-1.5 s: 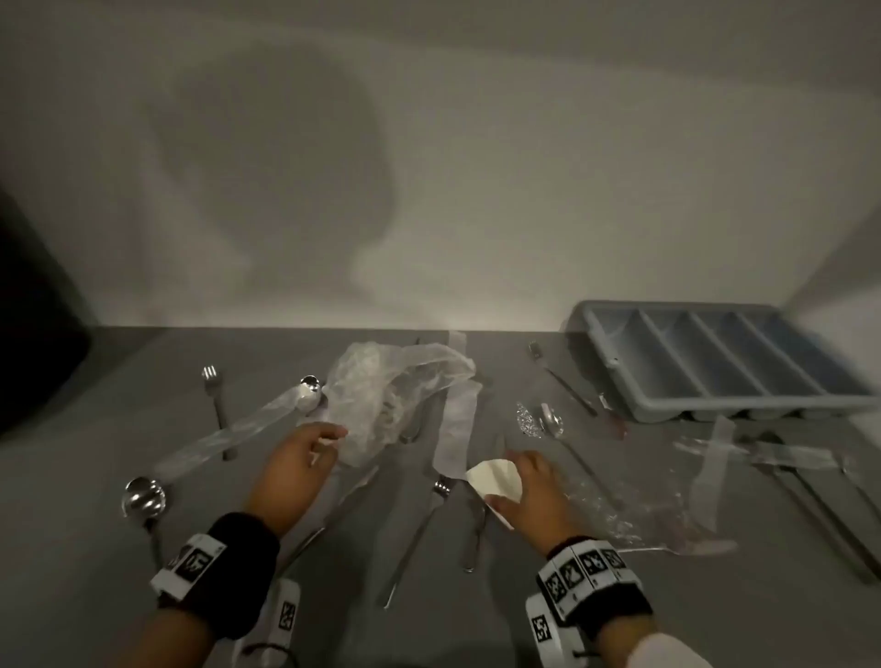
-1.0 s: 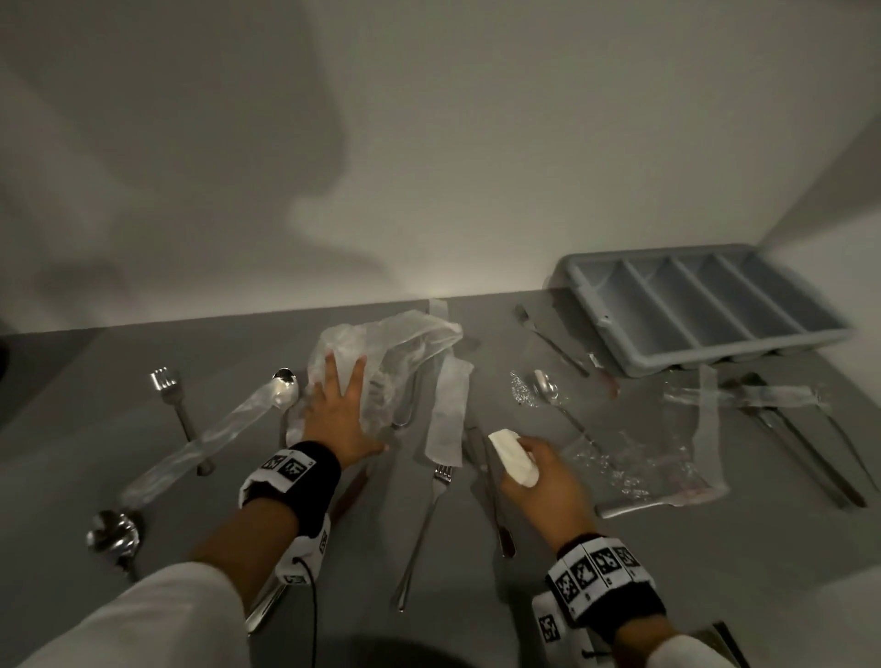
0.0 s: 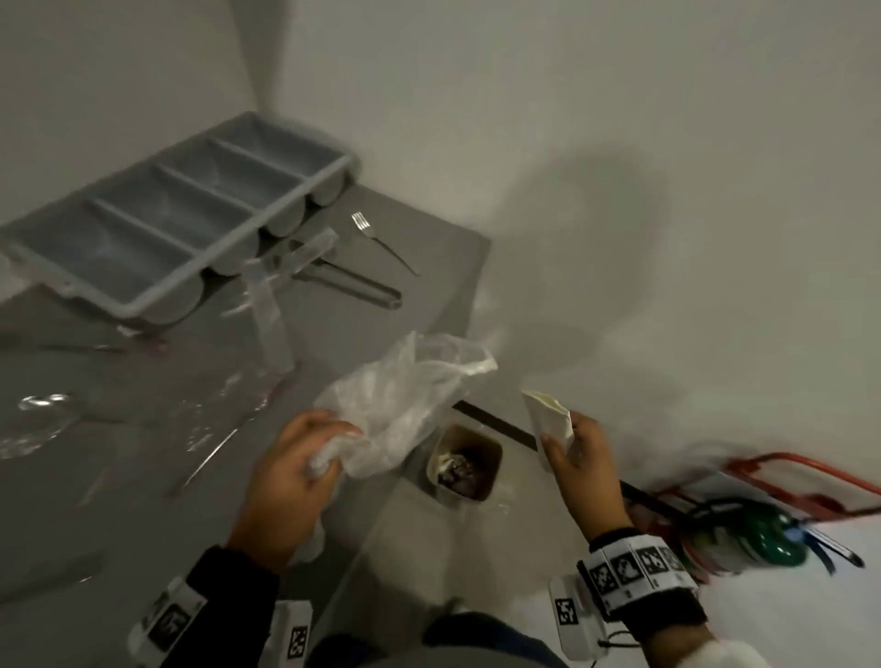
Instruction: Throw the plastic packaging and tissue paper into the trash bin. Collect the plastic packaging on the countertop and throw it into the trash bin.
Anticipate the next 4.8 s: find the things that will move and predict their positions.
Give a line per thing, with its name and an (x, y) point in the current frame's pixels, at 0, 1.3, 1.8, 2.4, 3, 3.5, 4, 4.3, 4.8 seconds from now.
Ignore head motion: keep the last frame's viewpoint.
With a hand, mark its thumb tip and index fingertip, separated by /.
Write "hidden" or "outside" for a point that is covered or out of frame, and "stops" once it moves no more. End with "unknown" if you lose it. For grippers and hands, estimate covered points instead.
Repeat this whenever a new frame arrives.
crumpled translucent plastic bag: (399, 399) (452, 471) (452, 471) (452, 471) hidden hidden hidden hidden hidden
folded white paper: (548, 421) (507, 449) (486, 457) (465, 466) stops
small clear wrapper with red edge: (70, 395) (70, 395) (70, 395) (70, 395) (70, 395) (70, 395) (78, 377) (25, 362) outside
left hand: (334, 459)/(365, 443) (449, 454)/(455, 456) unknown
right hand: (544, 437)/(552, 413) (505, 455)/(511, 444) unknown

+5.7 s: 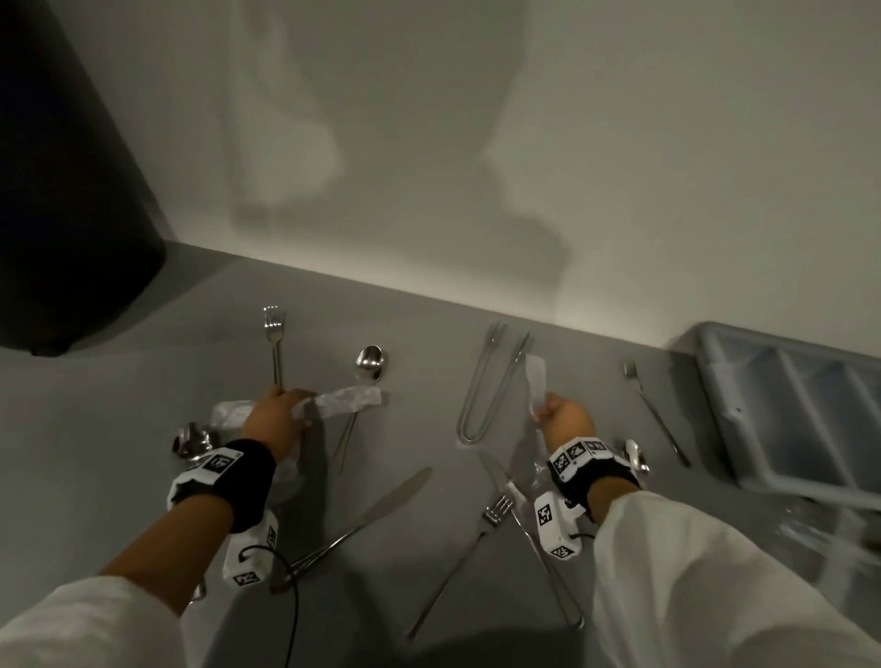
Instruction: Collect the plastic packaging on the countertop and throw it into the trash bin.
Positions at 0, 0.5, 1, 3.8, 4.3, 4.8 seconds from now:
wide white plastic sleeve: (284, 461) (375, 461) outside hidden hidden hidden
narrow translucent plastic sleeve: (537, 399) (619, 521) outside hidden hidden hidden
long translucent plastic sleeve: (300, 406) (401, 386) outside hidden hidden hidden
small clear wrapper with red edge: (526, 468) (574, 569) outside hidden hidden hidden
left hand: (305, 423)/(308, 397) (382, 387)/(385, 398) outside unknown
right hand: (539, 414)/(533, 415) (654, 505)/(652, 510) outside unknown

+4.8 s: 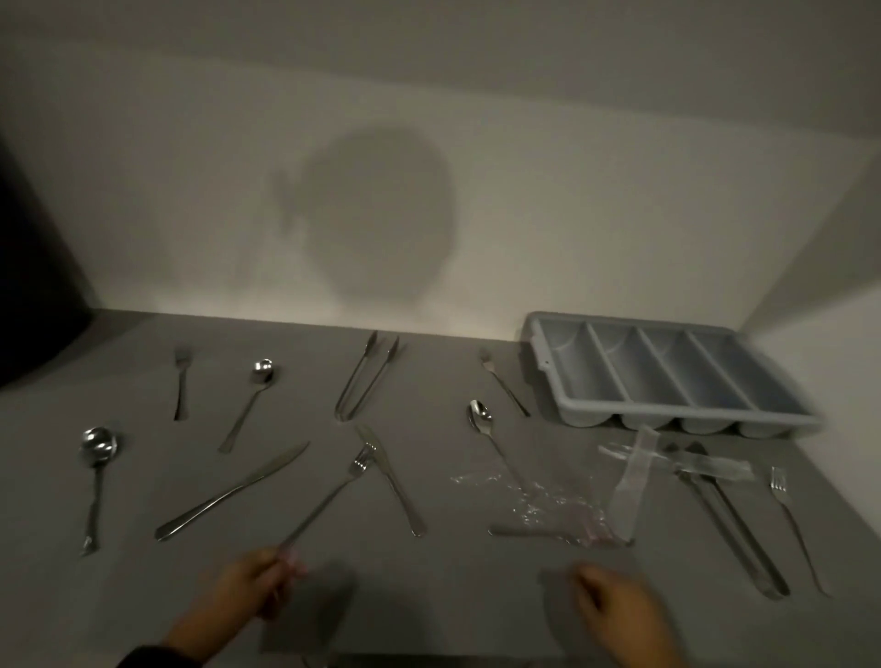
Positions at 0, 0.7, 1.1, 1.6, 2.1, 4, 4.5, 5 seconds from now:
large clear plastic wrapper: (544, 507) (593, 477) (812, 580) (845, 613) (831, 630) hidden hidden hidden
flat frosted plastic sleeve: (633, 482) (633, 482) (631, 481) (615, 482) (640, 505) hidden hidden hidden
glossy clear plastic sleeve: (688, 463) (688, 463) (688, 463) (694, 477) (714, 462) hidden hidden hidden

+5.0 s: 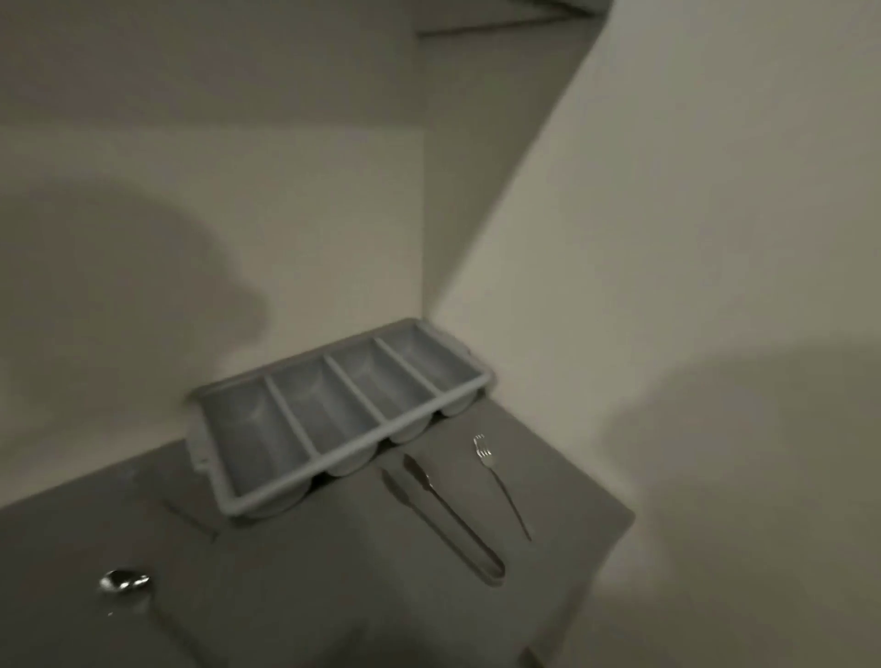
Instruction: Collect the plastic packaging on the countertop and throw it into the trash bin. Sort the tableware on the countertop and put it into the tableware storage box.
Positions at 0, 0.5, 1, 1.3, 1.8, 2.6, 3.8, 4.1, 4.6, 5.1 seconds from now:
steel table knife: hidden outside outside outside outside (194, 422) hidden hidden (255, 455) (255, 455)
steel table knife: hidden outside outside outside outside (416, 496) (244, 437) (249, 444) (263, 451) (263, 451)
steel tablespoon: (154, 612) (154, 612) (154, 612) (154, 612) (154, 612) (154, 612) (154, 612) (154, 612) (154, 612) (147, 629)

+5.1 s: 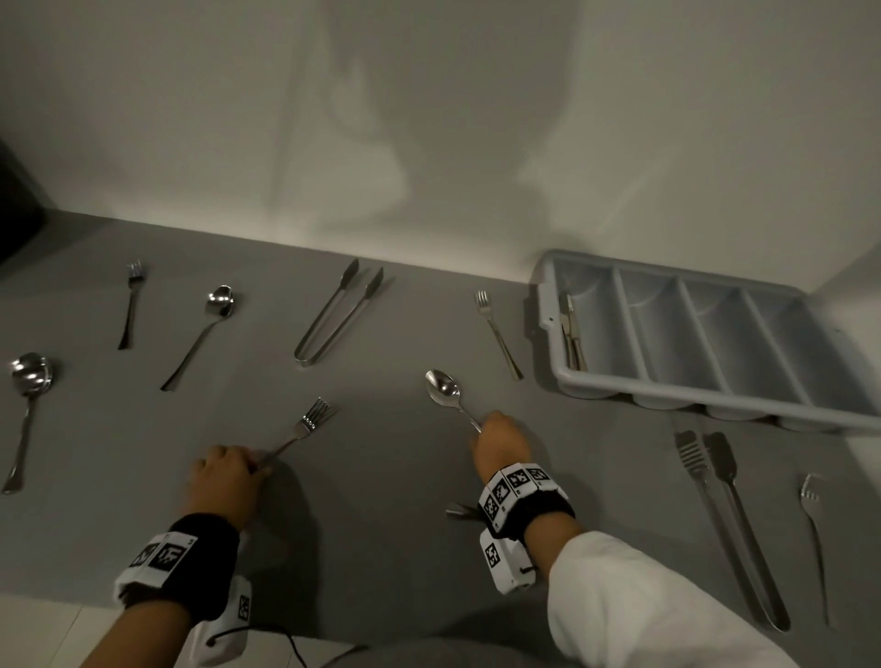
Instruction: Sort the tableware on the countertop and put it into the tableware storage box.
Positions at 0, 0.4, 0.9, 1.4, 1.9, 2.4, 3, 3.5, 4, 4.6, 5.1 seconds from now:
steel table knife: (475, 515) (475, 515) (475, 515) (475, 515) (475, 515) (475, 515) (511, 528) (532, 489) (590, 428) (587, 329) (591, 334)
large steel fork: (275, 450) (330, 407) (522, 355) (695, 298) (711, 356) (702, 355) stops
steel tablespoon: (465, 410) (553, 361) (649, 348) (639, 339) stops
large steel tongs: (734, 528) (734, 528) (734, 528) (734, 528) (734, 528) (734, 528) (716, 507) (811, 374) (790, 358) (805, 362) (798, 359)
left hand: (265, 473)/(251, 472) (317, 432)/(315, 432) (521, 385)/(557, 363) (731, 339)/(725, 315) (776, 373)/(788, 385) (749, 407)/(785, 408) (521, 528)/(497, 510) (527, 473)/(522, 481) (613, 449)/(589, 435) (605, 349)/(596, 348) (611, 347)/(611, 342)
right hand: (480, 433)/(488, 429) (578, 399)/(570, 386) (646, 375)/(649, 370) (756, 370)/(739, 357) outside/(870, 500) (777, 521)/(774, 504) (711, 545)/(734, 523) (827, 424)/(856, 395) (791, 363)/(795, 384) (838, 399)/(839, 382) (838, 556)/(834, 549)

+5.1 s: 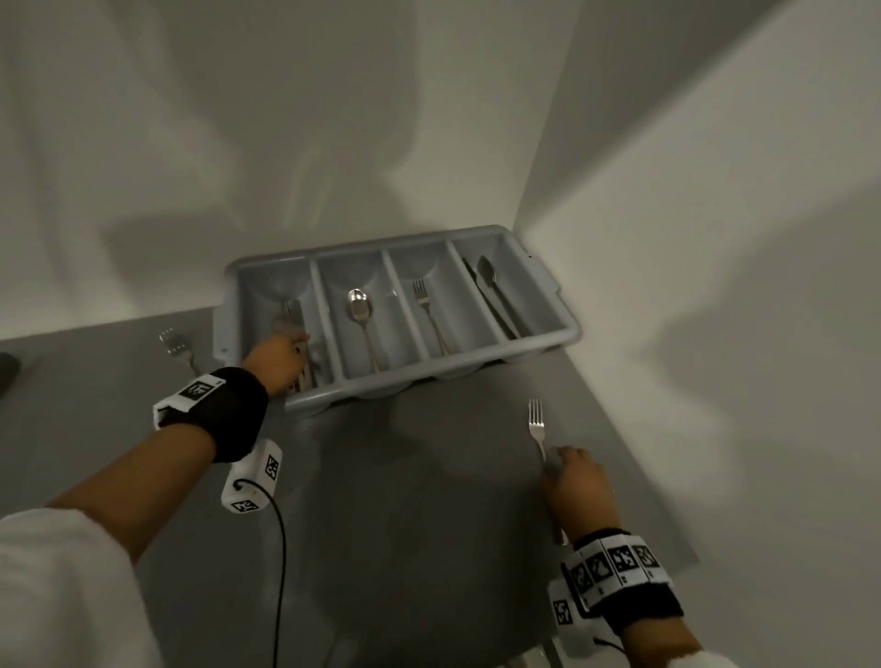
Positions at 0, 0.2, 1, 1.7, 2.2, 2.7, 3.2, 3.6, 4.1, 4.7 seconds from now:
slim steel fork: (545, 457) (538, 459) (429, 314) hidden hidden hidden hidden hidden hidden hidden
steel spoon: hidden hidden outside outside outside outside outside outside outside (156, 321)
large round steel spoon: hidden hidden hidden outside outside outside outside outside outside (184, 323)
small steel tongs: outside outside outside outside outside outside outside outside (112, 435) (428, 295)
left hand: (299, 355)/(310, 345) (274, 365)/(307, 351) (93, 497)/(132, 474) outside outside outside outside outside outside (154, 371)/(173, 352)
right hand: (550, 472)/(552, 463) (550, 482)/(550, 483) (437, 331)/(439, 327) (192, 383)/(201, 377) outside outside outside outside (20, 539)/(87, 469) (417, 353)/(447, 313)

